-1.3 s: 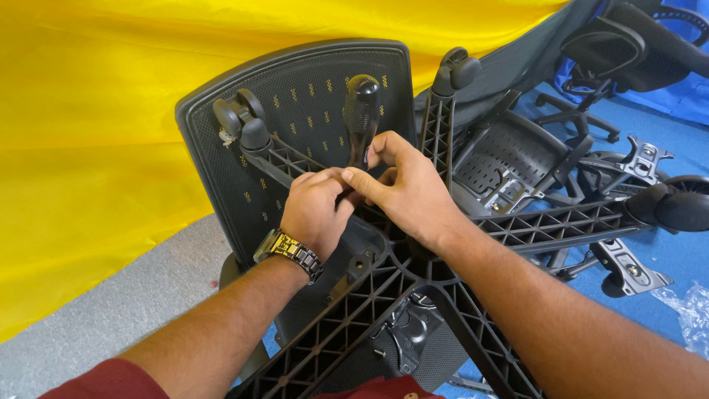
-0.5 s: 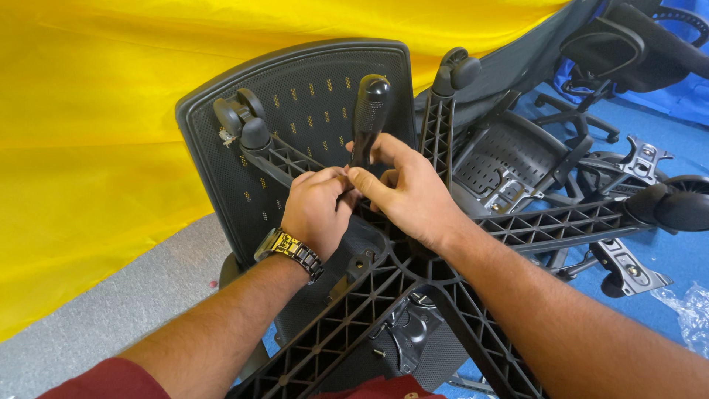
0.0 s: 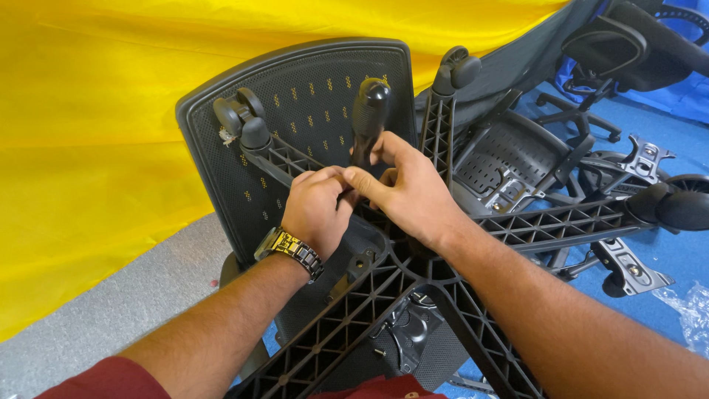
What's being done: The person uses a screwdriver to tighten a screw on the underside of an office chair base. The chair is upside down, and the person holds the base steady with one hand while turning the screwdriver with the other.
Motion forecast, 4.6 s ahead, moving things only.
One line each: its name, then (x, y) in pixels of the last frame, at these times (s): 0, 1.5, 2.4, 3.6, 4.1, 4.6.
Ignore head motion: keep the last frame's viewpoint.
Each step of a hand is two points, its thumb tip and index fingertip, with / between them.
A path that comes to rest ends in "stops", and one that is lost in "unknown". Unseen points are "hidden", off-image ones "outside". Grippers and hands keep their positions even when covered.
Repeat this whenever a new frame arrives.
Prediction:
black-handled screwdriver: (364, 142) (368, 128) (375, 129) (376, 181) (378, 187) (380, 190)
black five-spoke chair base with casters: (427, 244) (423, 231) (431, 205) (436, 206) (441, 202) (443, 207)
left hand: (355, 193)/(355, 185) (349, 192)/(349, 181) (359, 200)/(355, 194) (366, 235)/(356, 225) (372, 238)/(356, 232) (368, 241)/(359, 233)
right hand: (348, 174)/(362, 167) (360, 157)/(350, 144) (361, 154)/(359, 146) (359, 206)/(361, 188) (364, 212)/(358, 198) (356, 222)/(367, 201)

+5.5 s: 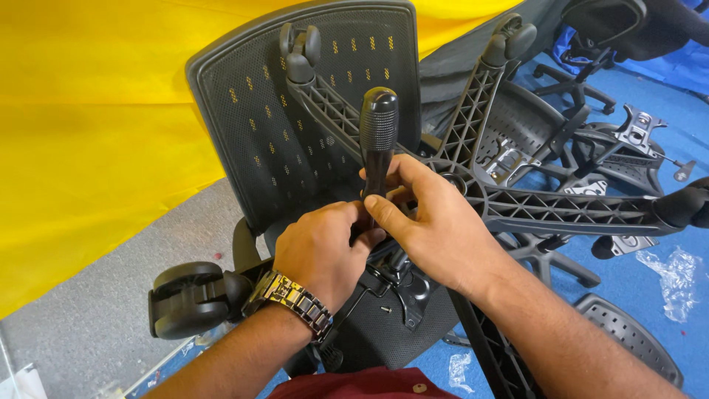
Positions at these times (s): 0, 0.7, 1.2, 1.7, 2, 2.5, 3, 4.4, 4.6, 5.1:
black-handled screwdriver: (377, 166) (388, 172) (387, 170) (382, 172) (385, 174) (385, 172) (386, 173) (391, 178) (388, 175) (389, 183)
right hand: (372, 206)/(372, 189) (368, 206)/(371, 185) (369, 213)/(369, 185) (375, 211)/(360, 184) (369, 215)/(372, 196) (370, 215)/(373, 196) (370, 213)/(369, 190) (371, 224)/(376, 192) stops

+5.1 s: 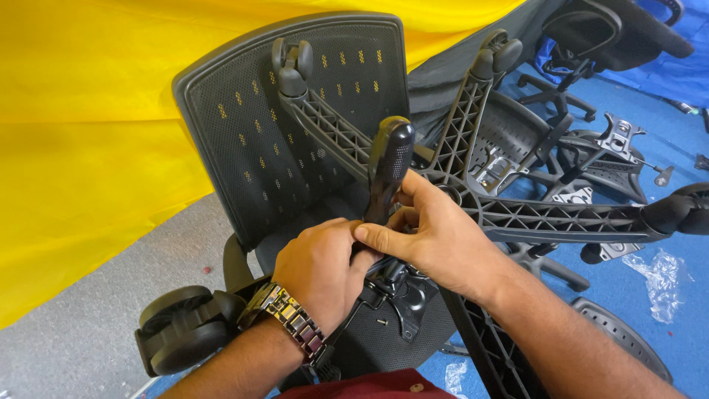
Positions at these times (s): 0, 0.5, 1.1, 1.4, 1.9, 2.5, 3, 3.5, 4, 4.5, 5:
black-handled screwdriver: (382, 193) (387, 184) (387, 176) (387, 165) (384, 164) (363, 195) (351, 213) (345, 218) (357, 209) (355, 207) (345, 211)
left hand: (379, 246)/(367, 237) (380, 247)/(362, 240) (376, 241)/(363, 243) (378, 251)/(364, 247) (360, 278)/(357, 255) (352, 269)/(338, 263) (350, 267)/(337, 259) (354, 275)/(336, 268) (352, 276)/(340, 269) (347, 270)/(343, 266) (350, 275)/(344, 269)
right hand: (364, 235)/(363, 194) (368, 227)/(370, 203) (369, 222)/(361, 197) (369, 213)/(364, 188) (367, 205)/(360, 180) (351, 245)/(337, 223) (336, 263)/(335, 225) (344, 270)/(338, 226) (335, 257)/(337, 228) (346, 258)/(331, 231) (343, 263)/(325, 236)

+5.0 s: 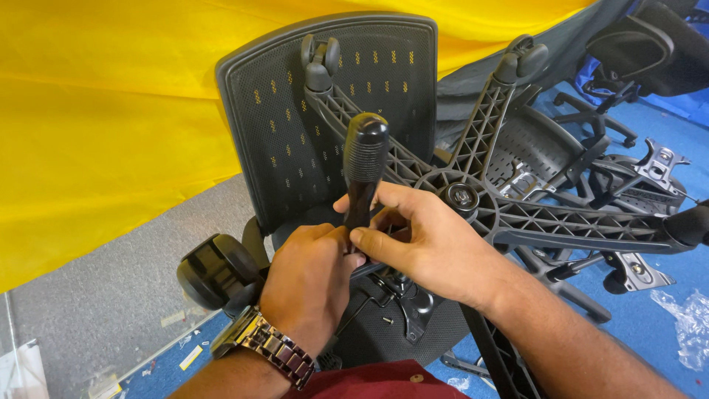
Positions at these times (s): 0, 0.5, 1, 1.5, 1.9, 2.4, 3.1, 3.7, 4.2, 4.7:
black-handled screwdriver: (361, 193) (359, 191) (364, 198) (368, 196) (366, 188) (363, 183) (370, 185) (364, 193) (374, 192) (376, 192)
right hand: (354, 241)/(340, 215) (350, 240)/(340, 206) (348, 241)/(354, 222) (348, 238)/(350, 214) (353, 228)/(337, 205) (357, 231)/(339, 204) (351, 230)/(338, 207) (346, 240)/(341, 209) (344, 238)/(351, 205) (351, 235)/(356, 212)

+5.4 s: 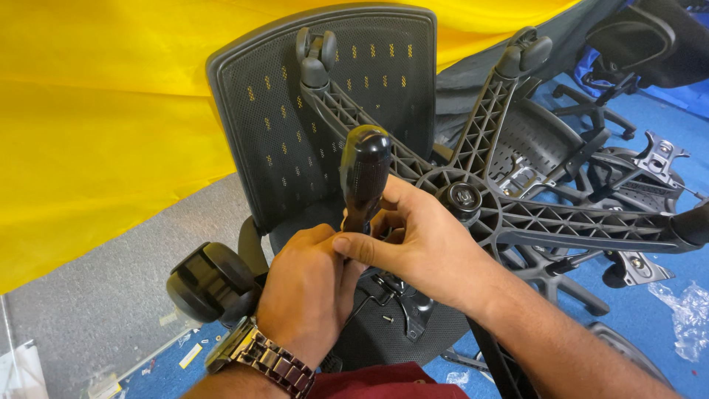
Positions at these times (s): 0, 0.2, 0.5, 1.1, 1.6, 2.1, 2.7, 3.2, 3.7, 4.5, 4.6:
black-handled screwdriver: (360, 204) (358, 197) (377, 199) (385, 198) (386, 202) (384, 205) (386, 206) (386, 207) (373, 210) (368, 204) (367, 204)
left hand: (363, 257)/(351, 256) (361, 259)/(354, 251) (368, 262)/(360, 249) (371, 256)/(364, 254) (365, 262)/(363, 258) (372, 259)/(367, 256) (372, 260)/(369, 258) (373, 263)/(364, 261) (369, 259)/(357, 253) (369, 259)/(357, 258) (368, 258)/(357, 260)
right hand: (341, 245)/(344, 215) (349, 240)/(335, 221) (354, 239)/(351, 219) (375, 239)/(359, 213) (368, 243)/(356, 215) (367, 244)/(365, 216) (369, 244)/(368, 217) (364, 246)/(368, 217) (356, 249)/(356, 221) (348, 249)/(349, 218) (350, 252)/(348, 221)

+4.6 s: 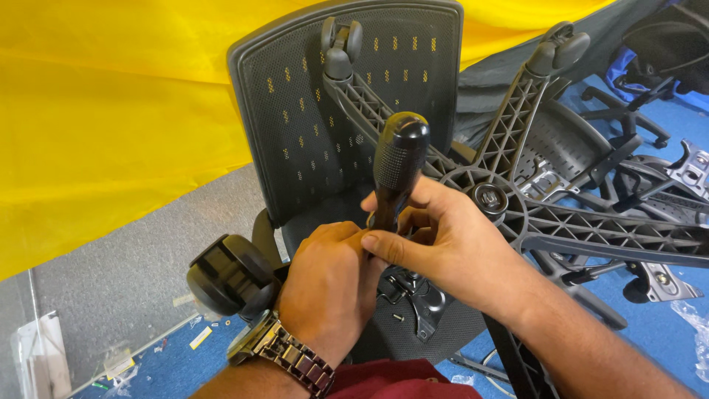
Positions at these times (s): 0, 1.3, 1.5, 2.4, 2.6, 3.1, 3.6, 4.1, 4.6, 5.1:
black-handled screwdriver: (390, 197) (413, 188) (404, 186) (398, 194) (390, 187) (396, 174) (393, 179) (392, 180) (395, 182) (395, 175)
left hand: (387, 252)/(376, 254) (389, 260)/(378, 253) (385, 259)/(378, 251) (389, 257)/(376, 251) (387, 255)/(374, 245) (380, 245)/(371, 234) (385, 240)/(369, 219) (385, 240)/(369, 229) (390, 238)/(379, 225) (388, 233)/(378, 225)
right hand: (371, 245)/(369, 214) (377, 234)/(374, 208) (392, 230)/(373, 204) (373, 236)/(375, 210) (384, 225)/(364, 202) (391, 215)/(372, 184) (382, 214)/(372, 185) stops

